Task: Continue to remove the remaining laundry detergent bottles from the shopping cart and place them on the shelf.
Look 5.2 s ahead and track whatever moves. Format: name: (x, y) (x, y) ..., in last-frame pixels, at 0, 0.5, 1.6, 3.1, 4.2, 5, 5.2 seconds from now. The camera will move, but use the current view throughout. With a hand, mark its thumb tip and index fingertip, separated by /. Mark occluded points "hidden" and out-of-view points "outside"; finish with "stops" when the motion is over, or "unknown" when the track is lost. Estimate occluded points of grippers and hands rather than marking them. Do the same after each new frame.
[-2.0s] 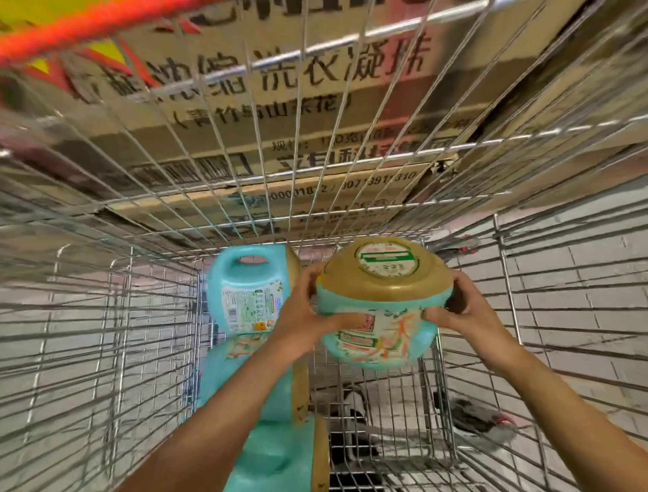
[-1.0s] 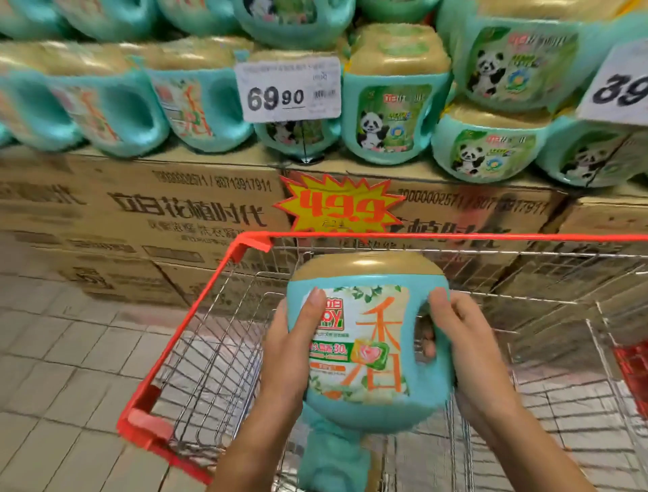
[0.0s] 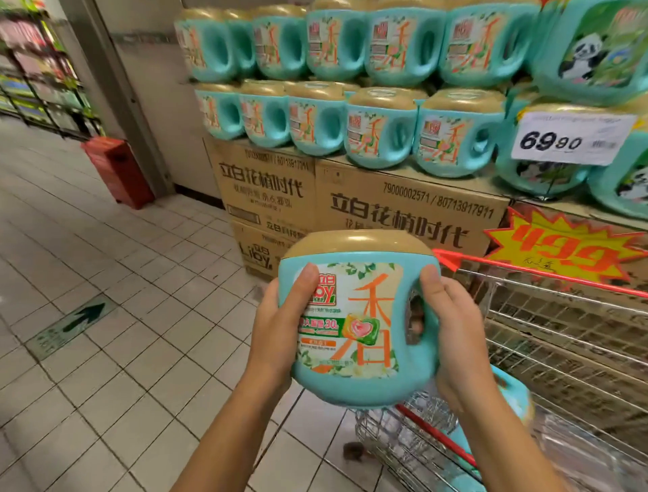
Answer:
teal detergent bottle with gold lid: (359, 318) (316, 252) (429, 59) (484, 60) stops
left hand: (320, 274)/(318, 281) (279, 208)/(291, 221) (398, 49)/(399, 34) (389, 73)/(391, 56) (373, 149)/(351, 95) (356, 141)/(353, 123) (360, 171)/(363, 160)
right hand: (426, 269)/(409, 285) (352, 202)/(349, 229) (457, 8)/(459, 15) (456, 109)/(486, 109) (425, 149)/(465, 140) (447, 175)/(459, 170) (443, 221)/(446, 211)

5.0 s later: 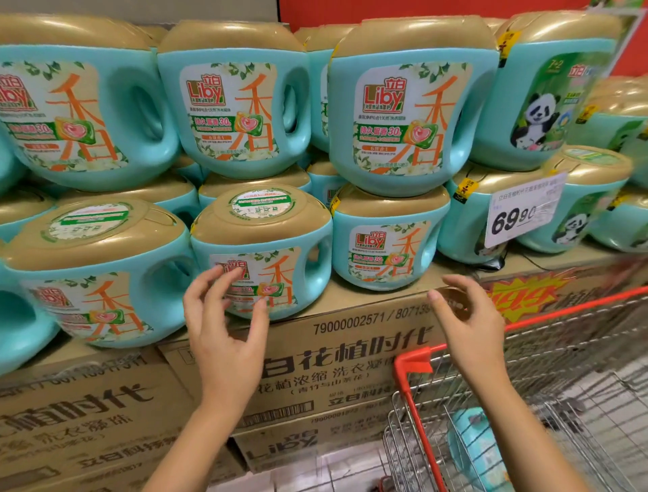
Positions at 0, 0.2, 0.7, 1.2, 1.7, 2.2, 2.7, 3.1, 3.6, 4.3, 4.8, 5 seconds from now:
teal detergent bottle with gold lid: (474, 436) (474, 436) (474, 436) (474, 436) (474, 436) (470, 447) (460, 452) (482, 439) (544, 382) (567, 353) (583, 366) (580, 374)
left hand: (263, 302)/(238, 269) (302, 353)/(306, 338) outside outside (577, 426)/(569, 419) (503, 447)/(487, 453) (491, 440)/(464, 444) (507, 432)/(494, 430) (582, 383)/(559, 382) outside/(616, 362) outside outside
right hand: (430, 294)/(439, 280) (472, 370)/(473, 357) outside outside outside (566, 460)/(563, 452) (508, 462)/(499, 448) (535, 445)/(528, 432) (638, 399)/(627, 388) outside outside outside

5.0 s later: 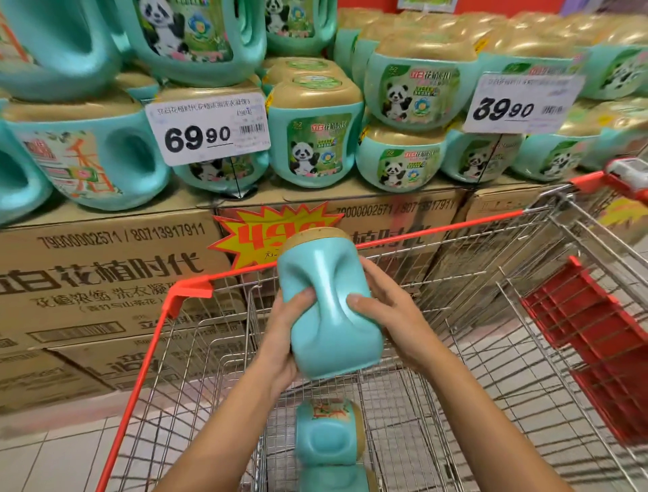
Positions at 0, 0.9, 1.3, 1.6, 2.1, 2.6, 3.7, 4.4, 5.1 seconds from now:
teal detergent bottle with gold lid: (49, 43) (49, 43) (49, 43) (49, 43) (49, 43) (49, 43) (8, 2) (34, 9) (15, 4)
teal detergent bottle with gold lid: (328, 302) (330, 315) (215, 339) (14, 411) outside outside outside outside outside
left hand: (324, 299)/(321, 280) (279, 300)/(284, 283) (123, 348)/(130, 328) outside outside outside outside outside outside
right hand: (349, 298)/(346, 261) (364, 296)/(361, 269) (195, 328)/(218, 275) outside outside outside outside outside/(57, 4) outside/(58, 5)

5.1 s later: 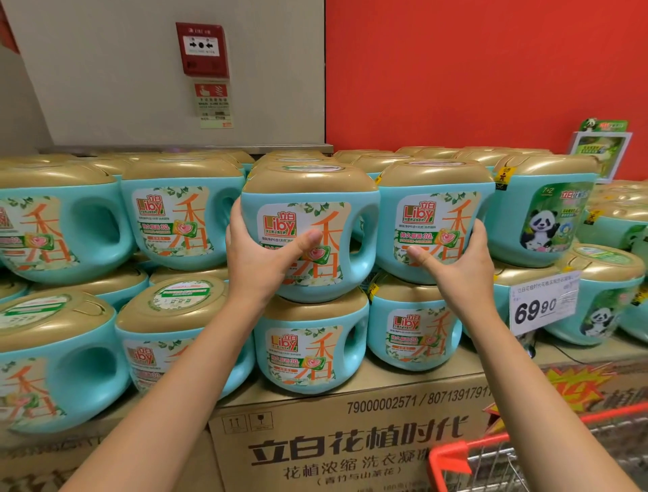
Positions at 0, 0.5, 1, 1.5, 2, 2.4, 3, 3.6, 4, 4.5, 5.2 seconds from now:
teal detergent bottle with gold lid: (433, 221) (420, 225) stops
left hand: (321, 232)/(255, 196) (267, 317)/(268, 308) outside outside outside outside outside outside outside outside unknown
right hand: (408, 246)/(460, 220) (519, 338)/(516, 329) outside outside outside outside outside outside outside outside outside

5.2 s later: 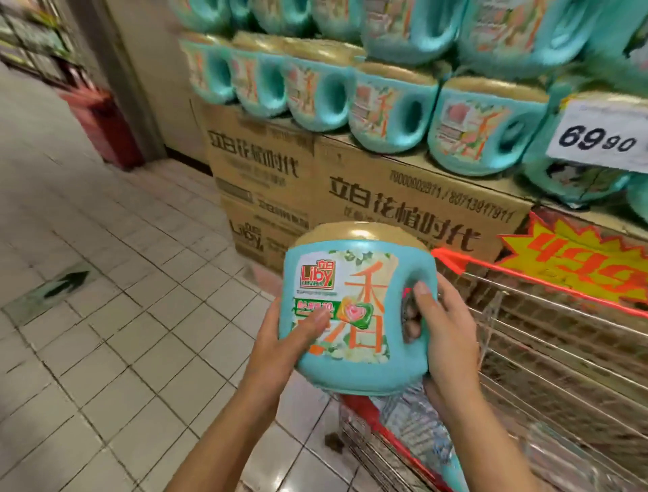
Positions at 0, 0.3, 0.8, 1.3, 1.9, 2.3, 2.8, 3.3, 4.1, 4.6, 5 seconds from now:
teal detergent bottle with gold lid: (358, 309) (258, 236) (250, 138) (274, 17) outside outside outside outside outside stops
left hand: (324, 317)/(314, 296) (210, 240)/(225, 227) (213, 133)/(228, 134) (249, 29)/(260, 28) outside (295, 5)/outside (298, 5)/outside (295, 8)/outside (287, 11)/outside (272, 127)/(275, 120) (278, 216)/(282, 214)
right hand: (409, 283)/(404, 269) (310, 222)/(313, 210) (289, 116)/(296, 106) outside (300, 1)/outside (306, 50)/(327, 50) (301, 84)/(322, 83) (301, 85)/(323, 82) (303, 85)/(329, 86) (313, 152)/(307, 147) (317, 257)/(308, 251)

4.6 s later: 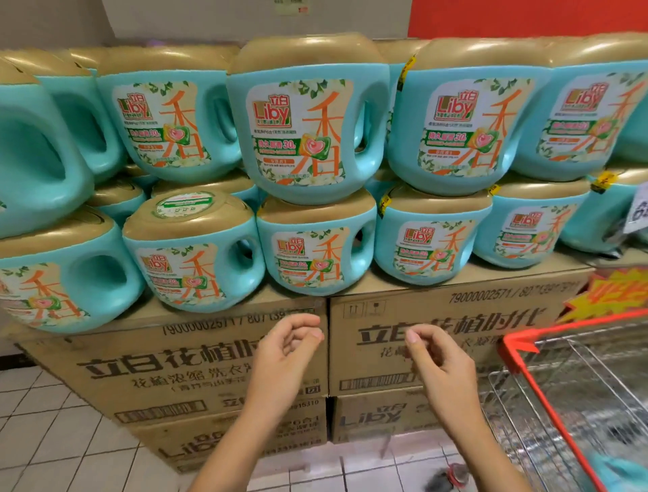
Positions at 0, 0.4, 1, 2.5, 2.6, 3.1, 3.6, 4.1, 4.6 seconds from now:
teal detergent bottle with gold lid: (618, 475) (618, 475) (618, 475) outside outside outside outside outside outside
left hand: (321, 340)/(326, 329) (445, 488)/(456, 484) outside outside outside outside outside outside outside
right hand: (413, 344)/(407, 345) outside outside outside/(646, 463) (642, 475)/(634, 468) (643, 483)/(640, 485) outside outside outside

